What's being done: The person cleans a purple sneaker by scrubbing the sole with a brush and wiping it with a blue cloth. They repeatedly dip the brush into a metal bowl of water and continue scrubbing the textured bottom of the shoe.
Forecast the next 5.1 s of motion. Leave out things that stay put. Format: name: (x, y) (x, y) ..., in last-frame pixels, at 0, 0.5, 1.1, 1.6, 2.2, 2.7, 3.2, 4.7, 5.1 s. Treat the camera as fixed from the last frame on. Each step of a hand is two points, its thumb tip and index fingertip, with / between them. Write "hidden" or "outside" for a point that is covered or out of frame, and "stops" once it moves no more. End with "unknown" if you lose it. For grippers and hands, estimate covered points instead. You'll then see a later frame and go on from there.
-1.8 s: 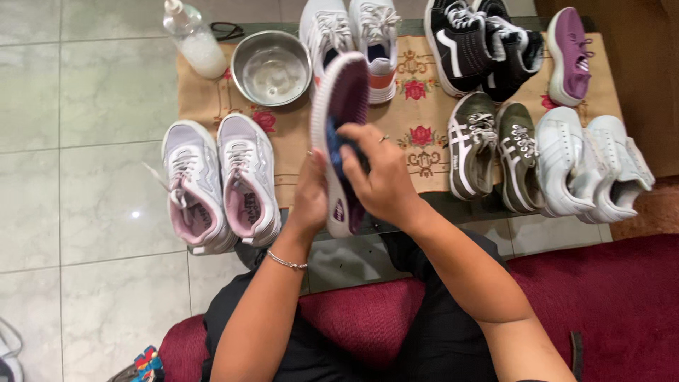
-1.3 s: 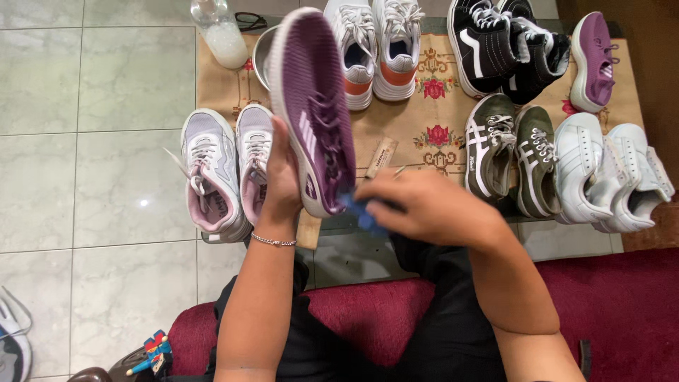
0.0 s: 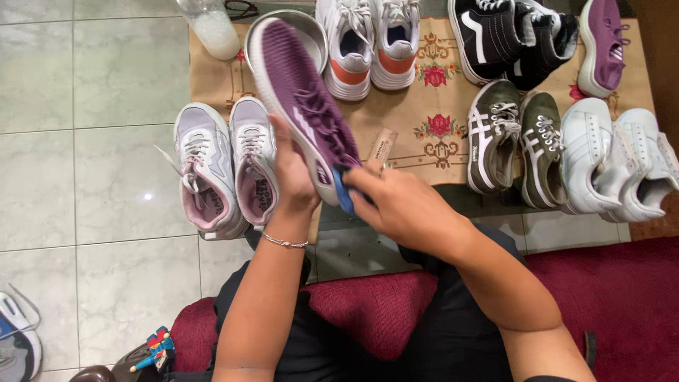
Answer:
purple knit sneaker: (303, 109) (296, 109) (337, 121) (398, 164) (424, 134) (438, 126) (431, 131) (377, 138) (401, 138)
blue and grey cloth: (346, 189) (346, 197) (452, 98) (417, 72) stops
left hand: (273, 118)/(313, 91) (255, 120)/(290, 89) (291, 118)/(359, 110) (364, 141)/(390, 148) (391, 174)/(392, 165) (396, 180)/(396, 167) (385, 171)/(378, 178) (357, 157)/(341, 163) (373, 163)/(359, 162)
right hand: (350, 196)/(347, 185) (356, 206)/(348, 194) (455, 81)/(467, 58) (416, 136)/(396, 70) (448, 94)/(425, 65) (482, 74)/(454, 56) (463, 80)/(439, 60) (418, 97)/(404, 77) (401, 117)/(393, 104)

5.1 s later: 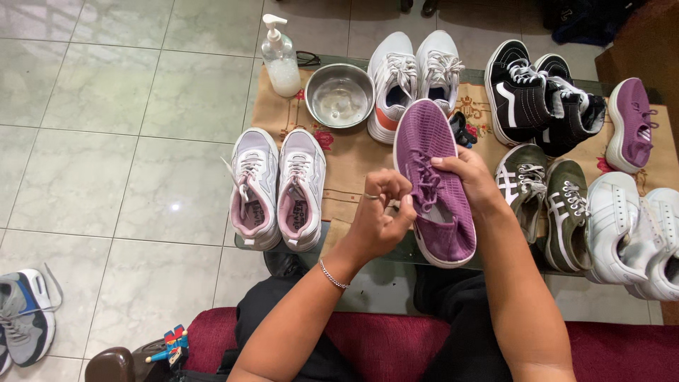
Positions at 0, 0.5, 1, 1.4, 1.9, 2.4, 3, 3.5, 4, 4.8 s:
purple knit sneaker: (433, 183) (423, 171) (417, 183) (391, 167) (298, 127) (249, 136) (241, 138) (244, 139) (265, 138) (357, 168)
wooden brush with black bristles: (413, 190) (413, 190) (413, 190) (413, 190) (413, 190) (408, 193) (337, 86) (335, 73) (335, 87) (492, 156)
left hand: (409, 198)/(398, 195) (419, 187)/(407, 159) (426, 186)/(416, 173) (397, 168)/(404, 157) (291, 132)/(292, 122) (241, 137)/(246, 131) (231, 141)/(235, 134) (231, 141)/(237, 131) (249, 138)/(240, 130) (354, 156)/(342, 130)
right hand: (436, 164)/(430, 152) (426, 159)/(434, 141) (413, 169)/(425, 149) (460, 151)/(445, 131) (463, 161)/(467, 145) (402, 216)/(409, 179) (321, 92)/(352, 78) (317, 86)/(349, 64) (317, 98)/(343, 76) (537, 157)/(490, 139)

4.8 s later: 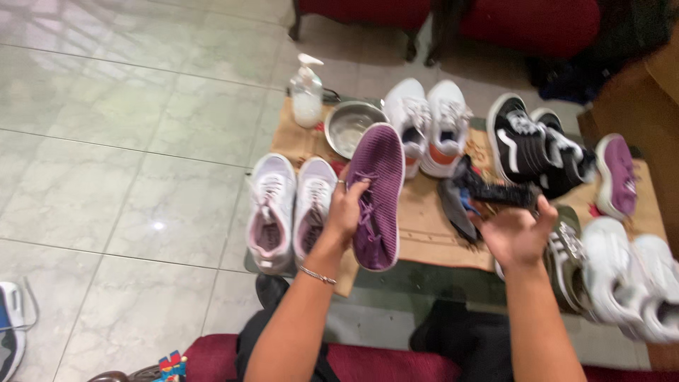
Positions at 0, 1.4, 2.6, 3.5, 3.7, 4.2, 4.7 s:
purple knit sneaker: (376, 196) (413, 245) (418, 233) (403, 225) (421, 250) (409, 225) (403, 226)
wooden brush with black bristles: (503, 194) (449, 231) (444, 217) (410, 281) (456, 213) (411, 280) (403, 288)
left hand: (375, 185)/(363, 160) (415, 223)/(416, 193) (413, 216)/(413, 182) (384, 211)/(393, 175) (408, 231)/(416, 194) (397, 207)/(398, 176) (392, 205)/(393, 175)
right hand: (546, 197)/(501, 178) (438, 260)/(457, 230) (427, 248)/(463, 231) (409, 324)/(433, 283) (438, 242)/(484, 228) (407, 320)/(427, 288) (402, 323)/(424, 289)

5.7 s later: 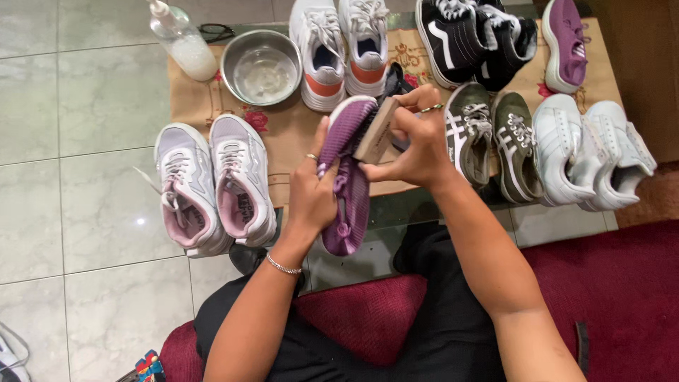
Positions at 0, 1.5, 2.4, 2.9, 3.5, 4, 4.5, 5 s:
purple knit sneaker: (346, 175) (313, 158) (358, 189) (316, 160) (362, 193) (315, 151) (360, 172) (388, 195)
blue and grey cloth: (398, 90) (398, 90) (377, 130) (324, 171) (380, 125) (331, 228) (397, 133) (444, 129)
wooden brush with black bristles: (375, 132) (373, 167) hidden hidden hidden (353, 165) stops
left hand: (336, 161)/(327, 118) (292, 140)/(280, 108) (352, 160)/(336, 121) (294, 143)/(282, 111) (358, 163)/(353, 123) (285, 139)/(275, 102) (313, 153)/(349, 131) (356, 174)/(391, 167)
right hand: (361, 163)/(406, 141) (372, 194)/(390, 162) (364, 130)/(393, 124) (317, 173)/(336, 168) (372, 131)/(392, 109) (335, 235)/(344, 226) (401, 142)/(413, 117) (422, 145)/(476, 103)

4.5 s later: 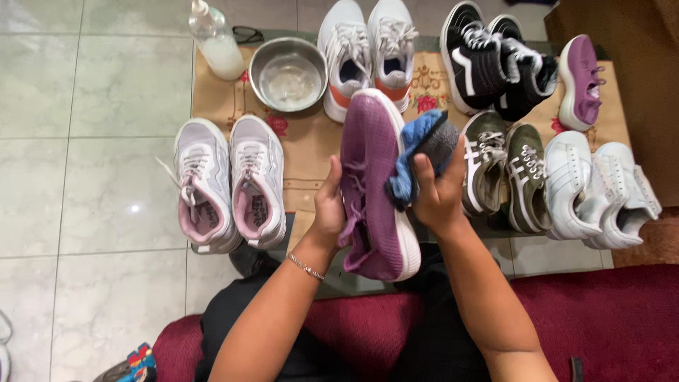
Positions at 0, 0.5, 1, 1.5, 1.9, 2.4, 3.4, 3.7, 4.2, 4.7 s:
purple knit sneaker: (377, 186) (404, 212) (380, 192) (358, 166) (355, 165) (358, 167) (322, 159) (330, 145) (332, 142) (316, 145)
blue and grey cloth: (422, 154) (476, 157) (439, 144) (395, 222) (372, 169) (438, 151) (370, 187) (410, 195) (357, 212) (463, 102)
left hand: (334, 162)/(371, 145) (374, 188)/(409, 185) (351, 167)/(397, 175) (328, 156)/(357, 130) (340, 165)/(350, 136) (332, 115)/(364, 139) (303, 130)/(318, 144) (265, 130)/(334, 110) (298, 141)/(339, 120) (268, 136)/(307, 113)
right hand: (423, 162)/(436, 139) (448, 169)/(505, 135) (442, 162)/(471, 137) (394, 236)/(395, 225) (367, 173)/(377, 153) (445, 141)/(448, 127) (363, 193)/(367, 176) (402, 198)/(411, 181) (354, 231)/(364, 215) (464, 116)/(474, 104)

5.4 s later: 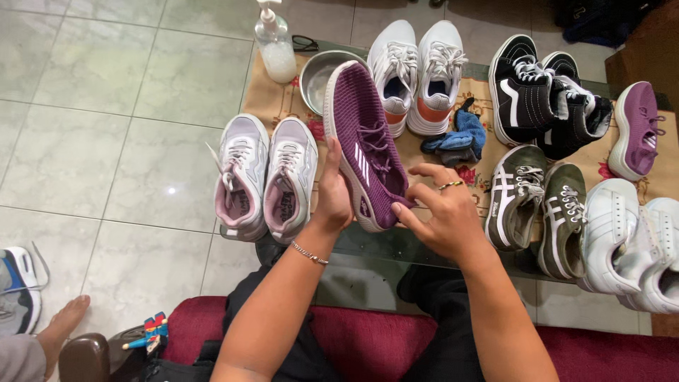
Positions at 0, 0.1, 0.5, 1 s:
purple knit sneaker: (364, 145) (364, 143) (366, 145) (382, 138)
left hand: (333, 140)/(356, 119) (333, 143)/(350, 117) (333, 144)/(354, 117) (354, 151)/(368, 122)
right hand: (395, 206)/(408, 200) (394, 206)/(406, 202) (417, 200)/(414, 198) (416, 184)/(415, 175)

